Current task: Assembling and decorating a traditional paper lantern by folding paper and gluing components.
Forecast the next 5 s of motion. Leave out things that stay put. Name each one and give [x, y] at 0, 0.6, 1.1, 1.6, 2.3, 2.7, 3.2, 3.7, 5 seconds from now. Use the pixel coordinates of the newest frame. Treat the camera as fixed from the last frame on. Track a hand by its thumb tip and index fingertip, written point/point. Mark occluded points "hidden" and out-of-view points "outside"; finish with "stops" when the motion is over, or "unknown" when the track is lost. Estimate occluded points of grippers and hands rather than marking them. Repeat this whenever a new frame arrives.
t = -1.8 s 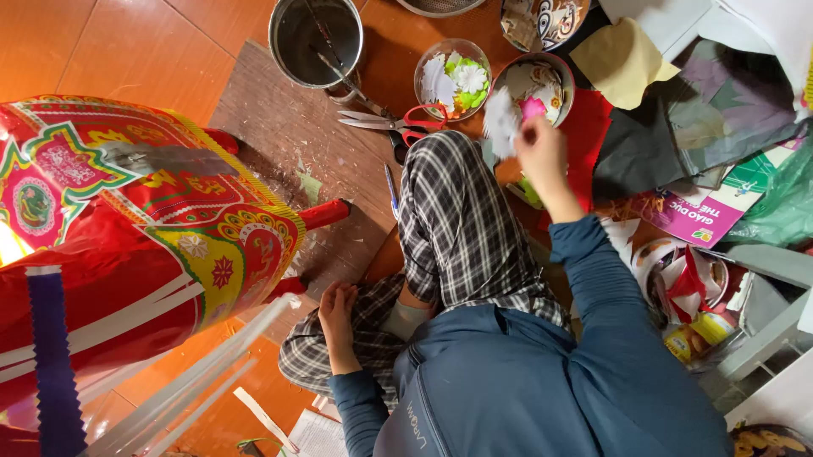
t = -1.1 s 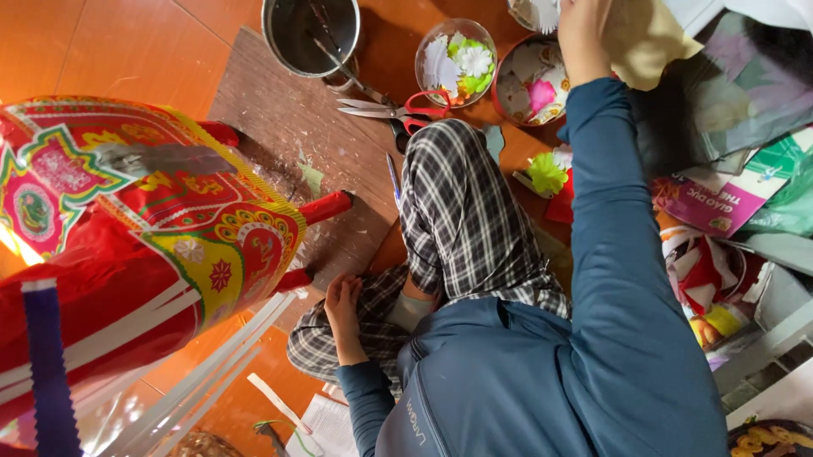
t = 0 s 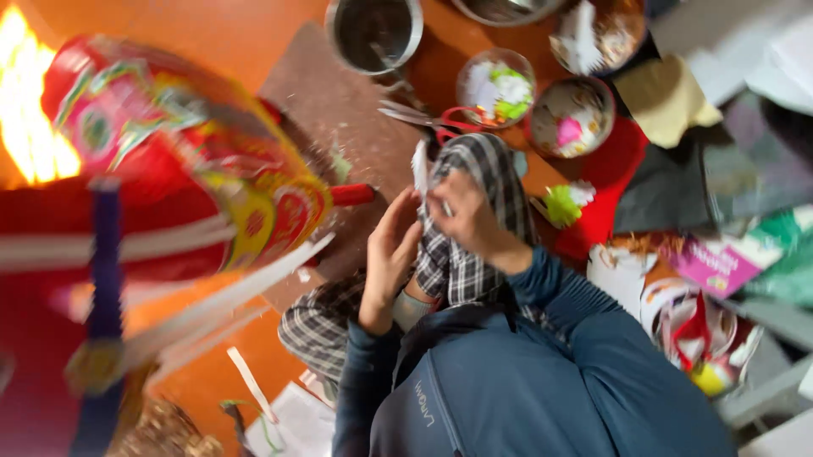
white feathered paper cutout: [420, 171] [355, 314] [38, 395] outside outside outside outside stops
left hand: [420, 224]/[412, 195] [361, 321]/[357, 319] [211, 366]/[129, 387] [31, 328]/outside outside outside [19, 349]/outside [118, 322]/[26, 336] [124, 383]/[43, 326]
right hand: [429, 192]/[434, 197] [356, 329]/[331, 310] outside outside outside outside [110, 347]/outside [196, 333]/[90, 297] [146, 377]/[36, 328]

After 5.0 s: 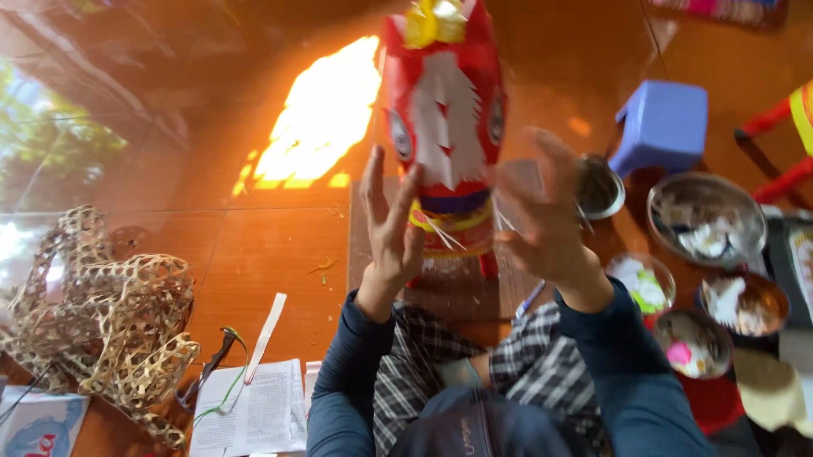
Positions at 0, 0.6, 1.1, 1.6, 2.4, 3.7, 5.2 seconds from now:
blue and white pen: [530, 300] [530, 300] [517, 281] [510, 265] [680, 0] [615, 6] hidden
left hand: [418, 231]/[421, 168] [406, 254]/[401, 248] [418, 270]/[421, 276] [376, 235]/[371, 219] [462, 222]/[424, 154] [459, 225]/[423, 160] [401, 252]/[395, 238]
right hand: [492, 235]/[491, 168] [659, 325]/[666, 325] [494, 294]/[493, 296] [499, 278]/[501, 280] outside [574, 10]/[584, 9] [530, 273]/[527, 274]

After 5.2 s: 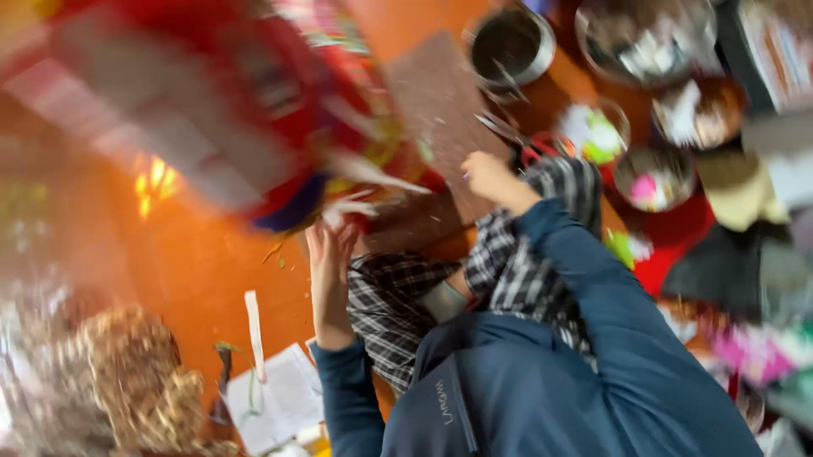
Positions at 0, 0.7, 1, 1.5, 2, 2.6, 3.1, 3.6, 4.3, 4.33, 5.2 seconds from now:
red paper triangle with white back: hidden hidden hidden hidden hidden [767, 351] [460, 213] [402, 236] [383, 246] [380, 246] [408, 295]
left hand: [324, 227]/[316, 212] [427, 247]/[430, 241] [426, 257]/[417, 252] [410, 254]/[393, 259] [418, 245]/[402, 250] [425, 252]/[416, 250] [455, 239]/[460, 240] [396, 244]/[396, 240] [386, 254]/[379, 246] [385, 254]/[380, 248] [387, 299]/[396, 292]
right hand: [474, 177]/[471, 179] [459, 169]/[468, 169] [491, 171]/[495, 171] [539, 219]/[557, 198] [718, 400]/[732, 408] [787, 339]/[794, 330] [468, 207]/[463, 197] [414, 225]/[409, 219] [411, 227]/[411, 221] [411, 229]/[411, 223] [440, 257]/[437, 258]

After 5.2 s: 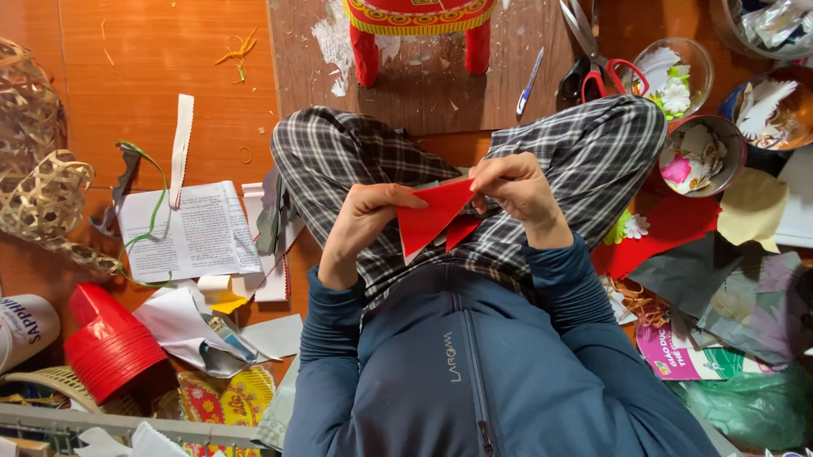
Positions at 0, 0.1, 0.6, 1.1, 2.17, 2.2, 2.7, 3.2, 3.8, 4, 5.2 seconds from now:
red paper triangle with white back: [429, 213] [430, 214] [430, 216] [418, 193] [457, 177] [457, 178] [513, 228] [512, 238] [507, 233] [508, 229] [558, 215]
red paper triangle: [462, 230] [462, 230] [462, 230] [451, 230] [669, 431] stops
left hand: [405, 207]/[420, 206] [402, 209]/[421, 206] [433, 196]/[441, 197] [418, 167]/[421, 176] [459, 152]/[459, 163] [459, 154]/[457, 165] [514, 210]/[516, 212] [517, 215]/[523, 213] [512, 212]/[513, 212] [517, 206]/[515, 206] [493, 212]/[501, 184]
right hand: [483, 189]/[479, 188] [482, 188]/[478, 188] [465, 185]/[455, 196] [460, 219]/[463, 225] [678, 416]/[678, 417] [688, 406]/[685, 409] [536, 215]/[542, 193] [536, 201]/[538, 203] [581, 192]/[584, 198] [523, 204]/[523, 204] [595, 191]/[587, 201]

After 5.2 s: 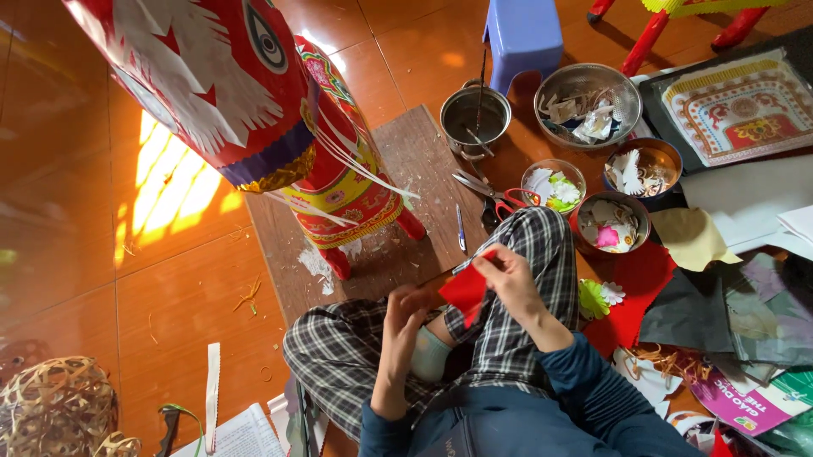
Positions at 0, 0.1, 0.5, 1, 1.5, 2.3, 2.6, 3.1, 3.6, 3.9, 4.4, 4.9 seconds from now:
red paper triangle with white back: [466, 291] [447, 296] [426, 303] [424, 321] [425, 326] [423, 306] [422, 306] [424, 308] [430, 300] [431, 293] [435, 318] [457, 269]
left hand: [423, 313]/[418, 290] [429, 300]/[418, 272] [422, 313]/[418, 294] [405, 329]/[410, 320] [407, 357]/[407, 364] [434, 312]/[433, 319] [426, 311]/[433, 322] [425, 310]/[436, 319] [433, 309]/[437, 323] [436, 297]/[439, 314] [432, 301]/[438, 299] [426, 320]/[431, 317]
right hand: [477, 262]/[478, 272] [458, 268]/[457, 272] [449, 299]/[446, 295] [451, 306]/[437, 298] [452, 302]/[444, 305] [425, 305]/[417, 294] [418, 300]/[420, 303] [421, 294]/[419, 293] [428, 285]/[424, 288] [428, 291]/[424, 283] [425, 290]/[431, 294] [468, 240]/[471, 248]

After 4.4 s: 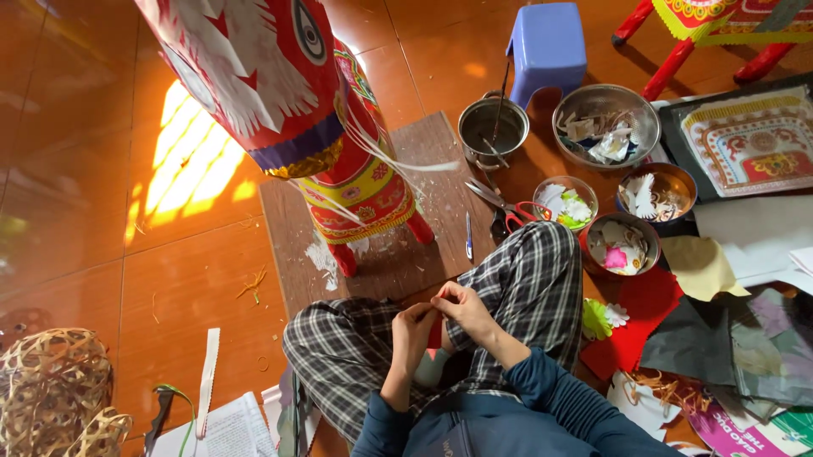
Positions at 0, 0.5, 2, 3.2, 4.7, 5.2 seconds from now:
red paper triangle with white back: [436, 330] [462, 283] [402, 291] [408, 293] [426, 288] [425, 283]
left hand: [434, 313]/[440, 311] [426, 330]/[431, 328] [404, 294]/[407, 290] [414, 299]/[409, 295] [423, 302]/[420, 300] [409, 299]/[412, 291]
right hand: [429, 300]/[434, 305] [476, 256]/[478, 264] [423, 312]/[424, 310] [431, 308]/[431, 304] [437, 291]/[431, 287] [447, 267]/[439, 270]

